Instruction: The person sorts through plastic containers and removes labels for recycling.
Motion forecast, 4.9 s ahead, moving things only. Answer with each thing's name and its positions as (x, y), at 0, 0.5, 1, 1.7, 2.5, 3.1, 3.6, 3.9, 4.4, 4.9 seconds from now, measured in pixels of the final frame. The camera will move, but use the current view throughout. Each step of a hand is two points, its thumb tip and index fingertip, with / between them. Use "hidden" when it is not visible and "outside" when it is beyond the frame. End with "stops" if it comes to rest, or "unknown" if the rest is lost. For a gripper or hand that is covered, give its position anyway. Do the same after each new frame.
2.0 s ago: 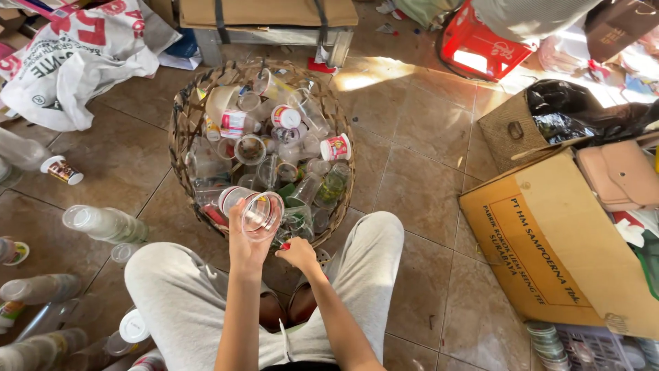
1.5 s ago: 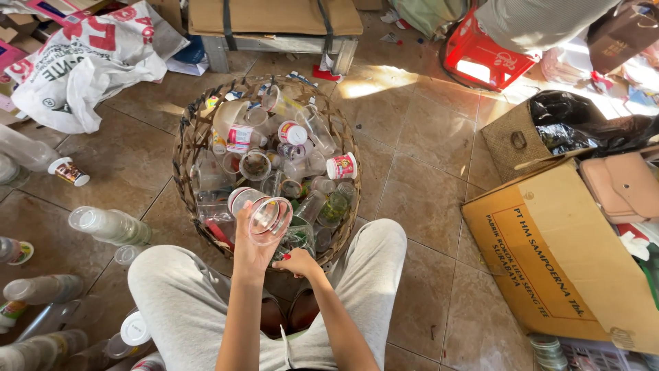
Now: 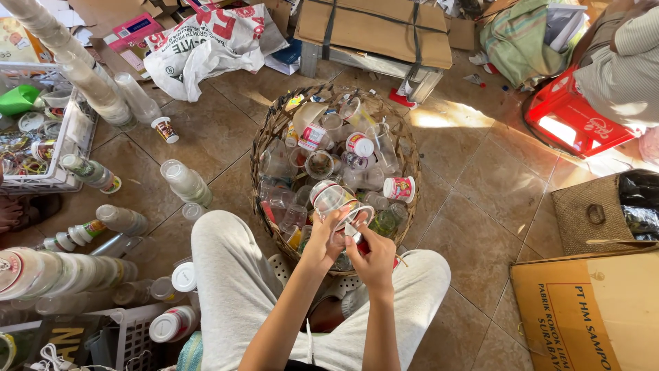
red utility knife: (362, 243) (366, 237) (369, 240) (355, 238) (346, 245) (363, 241) (359, 239) (360, 240) (364, 249) (362, 249)
left hand: (342, 210)/(330, 205) (354, 216)/(332, 209) (347, 207)/(329, 206) (331, 202)/(348, 206) (326, 213)/(324, 207) (342, 218)/(334, 211) (344, 214)/(329, 212) (345, 213)/(330, 210) (335, 216)/(342, 201) (341, 219)/(340, 202)
right hand: (345, 234)/(353, 246) (355, 229)/(358, 237) (355, 239)/(374, 219) (345, 241)/(333, 233) (331, 243)/(336, 244) (348, 235)/(355, 238) (347, 227)/(346, 229) (350, 227)/(348, 223) (349, 240)/(351, 233) (346, 242)/(348, 234)

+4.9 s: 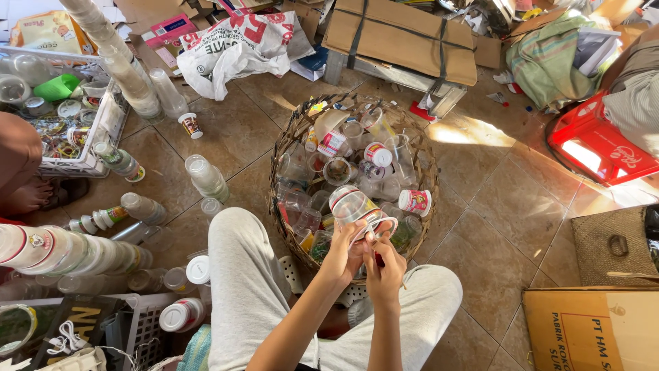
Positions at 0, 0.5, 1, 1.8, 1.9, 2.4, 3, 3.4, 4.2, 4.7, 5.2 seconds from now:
stack of clear plastic cups: (358, 210) (359, 214) (360, 215) (368, 218) (369, 219) (372, 222) (371, 222) (371, 223) (367, 220) (370, 220) (365, 217)
red utility knife: (379, 258) (390, 255) (392, 263) (389, 278) (394, 280) (400, 285) (400, 284) (401, 282) (401, 277) (395, 267) (393, 258)
left hand: (360, 225)/(359, 209) (367, 228)/(352, 208) (359, 232)/(363, 208) (365, 238)/(372, 214) (368, 240)/(370, 211) (370, 246)/(374, 215) (370, 245)/(375, 215) (371, 244)/(373, 211) (366, 232)/(372, 210) (370, 234)/(371, 218) (376, 231)/(358, 213)
right hand: (362, 249)/(366, 241) (381, 239)/(378, 236) (384, 254)/(382, 250) (395, 264)/(397, 265) (399, 268)/(400, 268) (404, 275)/(403, 273) (404, 273)/(403, 271) (406, 271)/(404, 267) (408, 262)/(408, 262) (378, 258)/(384, 258) (380, 241)/(377, 243)

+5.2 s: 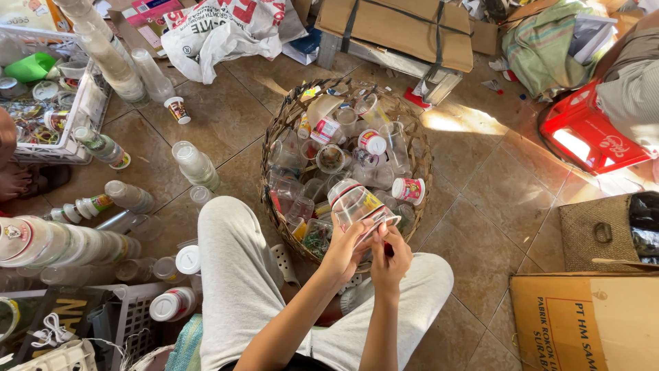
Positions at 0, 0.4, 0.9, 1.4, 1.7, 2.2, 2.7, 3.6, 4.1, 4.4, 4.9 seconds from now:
stack of clear plastic cups: (359, 207) (358, 206) (352, 208) (349, 206) (351, 204) (351, 205) (348, 206) (342, 202) (353, 208) stops
red utility knife: (388, 248) (386, 245) (390, 238) (387, 237) (381, 238) (371, 249) (371, 247) (360, 244) (373, 254) (373, 246) (373, 245)
left hand: (371, 221)/(353, 203) (371, 220)/(350, 202) (367, 219)/(343, 201) (365, 216)/(345, 205) (366, 213)/(342, 200) (359, 215)/(340, 210) (365, 212)/(337, 205) (357, 203)/(332, 201) (362, 211)/(344, 208) (362, 212)/(343, 208) (359, 217)/(347, 204)
right hand: (375, 231)/(372, 233) (372, 229)/(372, 229) (384, 222)/(376, 227) (380, 222)/(375, 231) (371, 224)/(368, 229) (353, 233)/(355, 244) (358, 234)/(360, 248) (347, 231)/(344, 226) (354, 241)/(359, 251) (357, 233)/(358, 244) (358, 236)/(360, 235)

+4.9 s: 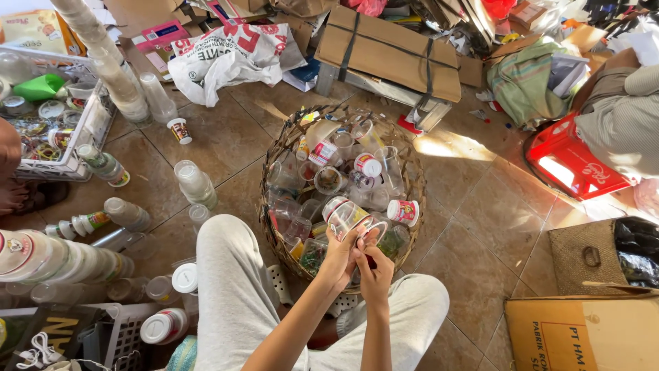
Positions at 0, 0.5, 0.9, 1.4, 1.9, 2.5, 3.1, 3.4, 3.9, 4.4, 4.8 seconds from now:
stack of clear plastic cups: (350, 220) (355, 222) (354, 222) (352, 224) (341, 216) (310, 206) (325, 211) (325, 211) (318, 211) (322, 213) (325, 212)
red utility knife: (371, 261) (376, 258) (376, 266) (375, 261) (383, 262) (365, 265) (356, 265) (362, 261) (354, 265) stops
left hand: (358, 233)/(345, 220) (364, 234)/(341, 223) (354, 230)/(352, 221) (353, 233)/(349, 225) (343, 218)/(343, 210) (288, 203)/(324, 198) (307, 206)/(328, 203) (310, 205)/(331, 204) (300, 203)/(321, 203) (306, 203)/(331, 204) (309, 208)/(336, 209)
right hand: (356, 252)/(358, 251) (365, 244)/(363, 241) (359, 260)/(363, 260) (357, 252)/(358, 253) (370, 248)/(368, 253) (349, 256)/(347, 252) (340, 257)/(343, 256) (351, 247)/(348, 255) (338, 261)/(341, 261) stops

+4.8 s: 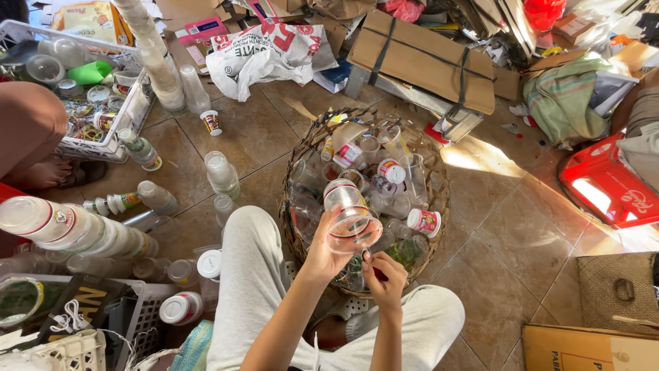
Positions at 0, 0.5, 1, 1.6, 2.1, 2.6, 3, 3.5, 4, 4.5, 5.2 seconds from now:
stack of clear plastic cups: (350, 214) (362, 224) (354, 219) (350, 216) (341, 219) (348, 221) (367, 232) (353, 223) (367, 227) (362, 225) (368, 223)
red utility knife: (379, 272) (403, 266) (382, 272) (381, 273) (404, 266) (389, 274) (427, 273) (393, 278) (423, 277) (404, 272) (391, 287)
left hand: (335, 209)/(361, 212) (347, 211)/(368, 214) (337, 209)/(365, 212) (330, 211)/(358, 207) (324, 213)/(349, 208) (329, 211)/(355, 213) (351, 213)/(375, 221) (341, 205)/(359, 212) (357, 220)/(374, 221) (346, 215)/(369, 215) (351, 218)/(375, 218)
right hand: (363, 263)/(366, 265) (393, 252)/(390, 256) (366, 263)/(371, 266) (366, 258)/(365, 262) (393, 251)/(392, 255) (375, 261)/(374, 259) (419, 258)/(416, 260) (377, 265)/(379, 273) (414, 262)/(415, 260) (393, 264)/(397, 250) (393, 265)/(399, 242)

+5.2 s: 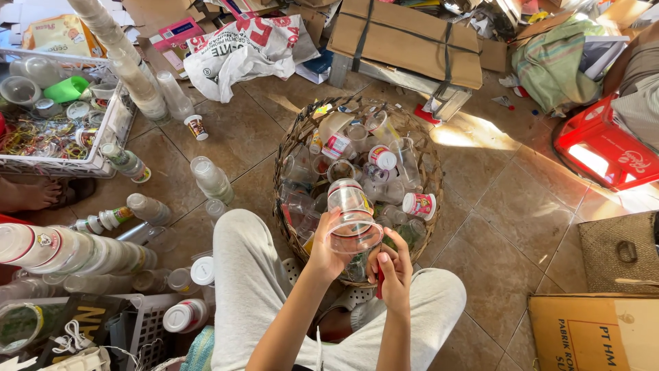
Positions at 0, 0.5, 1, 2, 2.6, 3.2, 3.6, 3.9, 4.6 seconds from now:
stack of clear plastic cups: (352, 214) (353, 215) (343, 211) (336, 208) (335, 209) (335, 207) (339, 209) (349, 212) (371, 220)
red utility knife: (381, 276) (384, 275) (392, 273) (398, 265) (404, 273) (398, 276) (397, 273) (391, 261) (394, 265)
left hand: (334, 211)/(360, 208) (335, 212)/(355, 206) (327, 206)/(355, 204) (320, 201)/(349, 201) (319, 200)/(347, 201) (318, 200)/(346, 200) (322, 201)/(350, 201) (334, 205)/(355, 205) (374, 237)/(370, 211)
right hand: (381, 254)/(385, 230) (385, 253)/(387, 232) (391, 247)/(393, 224) (397, 247)/(404, 233) (419, 248)/(411, 222) (416, 246)/(402, 243) (409, 244)/(410, 229) (387, 254)/(391, 240) (382, 253)/(389, 245)

